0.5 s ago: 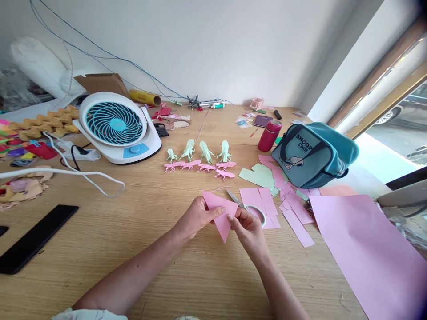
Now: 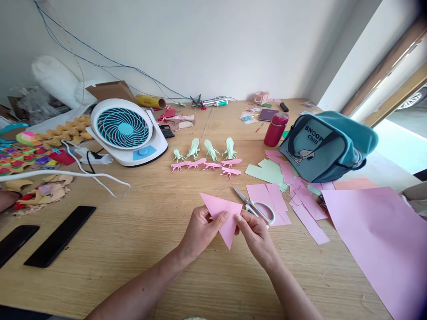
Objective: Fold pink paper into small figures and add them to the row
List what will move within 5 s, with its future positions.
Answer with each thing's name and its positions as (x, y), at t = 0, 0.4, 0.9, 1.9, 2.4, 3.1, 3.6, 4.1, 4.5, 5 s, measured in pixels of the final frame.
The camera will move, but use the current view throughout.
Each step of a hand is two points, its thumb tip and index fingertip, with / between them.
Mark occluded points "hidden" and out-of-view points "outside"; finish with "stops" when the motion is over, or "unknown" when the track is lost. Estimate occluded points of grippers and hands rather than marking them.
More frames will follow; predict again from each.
folded pink paper triangle: (224, 216) (226, 217) (222, 209) (215, 204) (213, 205) (214, 208) (222, 216) (226, 221) (218, 223) (218, 227)
left hand: (231, 214)/(228, 224) (228, 210)/(225, 225) (220, 202)/(218, 217) (213, 204)/(212, 211) (209, 205)/(208, 209) (204, 203)/(204, 208) (213, 212)/(208, 222) (215, 217)/(208, 226) (212, 211)/(208, 221) (206, 208)/(204, 224)
right hand: (236, 214)/(238, 233) (238, 214)/(243, 233) (232, 216)/(239, 232) (230, 216)/(237, 228) (224, 222)/(230, 232) (225, 222)/(231, 231) (233, 215)/(234, 224) (234, 214)/(235, 224) (226, 222)/(230, 230) (220, 228)/(225, 230)

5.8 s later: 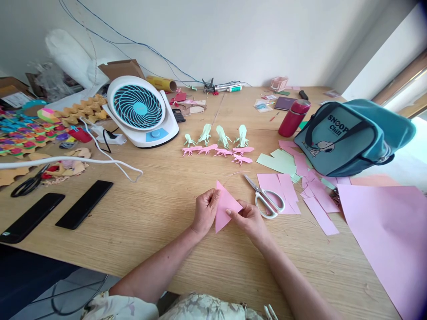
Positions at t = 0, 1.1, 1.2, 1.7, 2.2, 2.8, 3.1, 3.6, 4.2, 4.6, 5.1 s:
folded pink paper triangle: (225, 206) (227, 199) (226, 200) (223, 197) (219, 198) (217, 198) (216, 198) (222, 206) (230, 208) (235, 199) (231, 199)
left hand: (221, 190)/(214, 205) (230, 199)/(227, 202) (230, 199)/(226, 202) (230, 199)/(225, 204) (227, 198)/(223, 204) (225, 197)/(224, 199) (224, 198)/(222, 202) (233, 205)/(231, 208) (236, 208)/(232, 214) (225, 194)/(223, 195) (223, 189)/(225, 184)
right hand: (226, 212)/(233, 216) (233, 207)/(237, 214) (233, 207)/(237, 213) (225, 215)/(233, 223) (228, 213)/(238, 223) (230, 212)/(239, 223) (230, 211)/(238, 223) (239, 204)/(237, 207) (244, 199)/(244, 208) (248, 195)/(247, 203) (243, 202)/(238, 203)

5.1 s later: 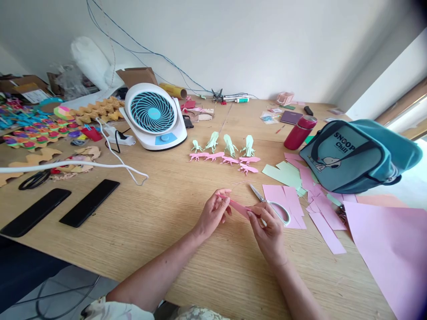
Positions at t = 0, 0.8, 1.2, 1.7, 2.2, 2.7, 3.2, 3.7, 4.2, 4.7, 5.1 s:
folded pink paper triangle: (238, 208) (231, 211) (237, 204) (245, 208) (244, 215) (242, 228) (245, 239) (249, 240) stops
left hand: (231, 197)/(232, 193) (227, 194)/(229, 191) (235, 202)/(233, 190) (251, 230)/(243, 192) (243, 226)/(247, 199) (235, 226)/(251, 216) (240, 236)/(252, 231) (244, 242)/(245, 238) (247, 244)/(246, 237) (242, 242)/(247, 239) (241, 241)/(249, 235)
right hand: (250, 212)/(245, 213) (245, 216)/(240, 211) (245, 213)/(243, 216) (239, 216)/(239, 207) (249, 209)/(256, 196) (257, 225)/(254, 216) (258, 237)/(252, 232) (248, 198)/(245, 197) (238, 177)/(236, 179) (294, 183)/(288, 182) (302, 217)/(296, 204)

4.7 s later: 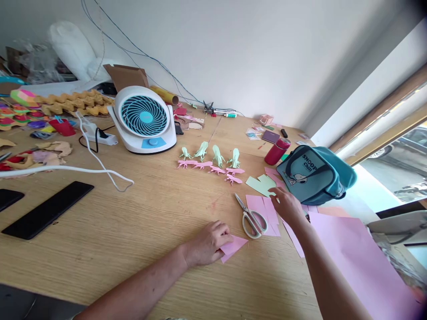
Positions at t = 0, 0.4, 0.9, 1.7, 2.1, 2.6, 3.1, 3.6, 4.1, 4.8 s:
folded pink paper triangle: (232, 246) (233, 246) (232, 247) (230, 247) (228, 247) (230, 249) (228, 248) (228, 249) (229, 255) (226, 254)
long pink paper strip: (294, 240) (299, 236) (304, 231) (301, 239) stops
wide pink paper offcuts: (264, 214) (265, 214) (270, 209) (275, 212) stops
left hand: (226, 250)/(230, 247) (225, 250)/(233, 244) (225, 249)/(233, 244) (228, 247)/(226, 250) (229, 256)/(234, 251) (232, 258)/(234, 253) (234, 258)/(235, 255) (233, 258)/(230, 259) (228, 249)/(227, 254) (227, 241)/(223, 243)
right hand: (272, 195)/(268, 193) (278, 226)/(274, 214) (276, 226)/(272, 213) (251, 256)/(245, 246) (244, 262)/(236, 253) (254, 271)/(245, 261) (246, 262)/(239, 260) (246, 262)/(239, 260) (243, 258)/(240, 261) (240, 253)/(241, 259)

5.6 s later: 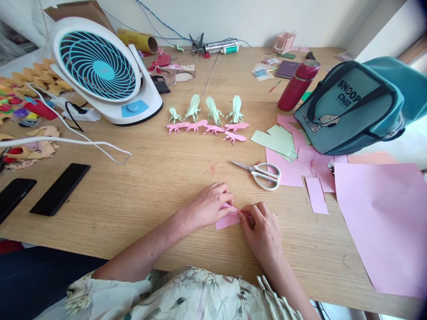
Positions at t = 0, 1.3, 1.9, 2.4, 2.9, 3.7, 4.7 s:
folded pink paper triangle: (228, 217) (235, 217) (236, 216) (238, 213) stops
left hand: (233, 209)/(230, 208) (234, 214)/(233, 214) (237, 216)/(237, 216) (244, 216)/(248, 215) (242, 215)/(254, 214) (244, 215)/(247, 215) (243, 214)/(241, 216)
right hand: (242, 213)/(242, 215) (246, 216)/(244, 217) (247, 220)/(243, 218) (248, 216)/(250, 212) stops

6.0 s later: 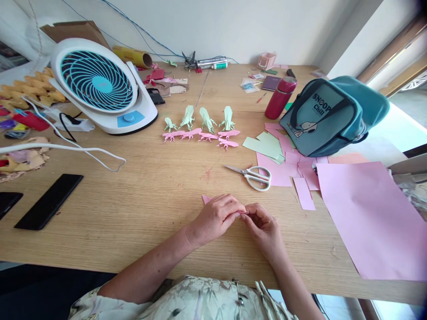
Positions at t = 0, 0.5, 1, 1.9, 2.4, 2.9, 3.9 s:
left hand: (239, 213)/(245, 214) (239, 214)/(241, 216) (240, 214)/(240, 217) (243, 213)/(236, 217) (244, 213)/(239, 217) (245, 214)/(237, 217) (240, 211)/(235, 216)
right hand: (243, 216)/(242, 216) (242, 215)/(242, 215) (243, 214)/(243, 217) (243, 214)/(242, 215) (247, 213)/(245, 218) (249, 212)/(241, 214) (251, 212)/(249, 212)

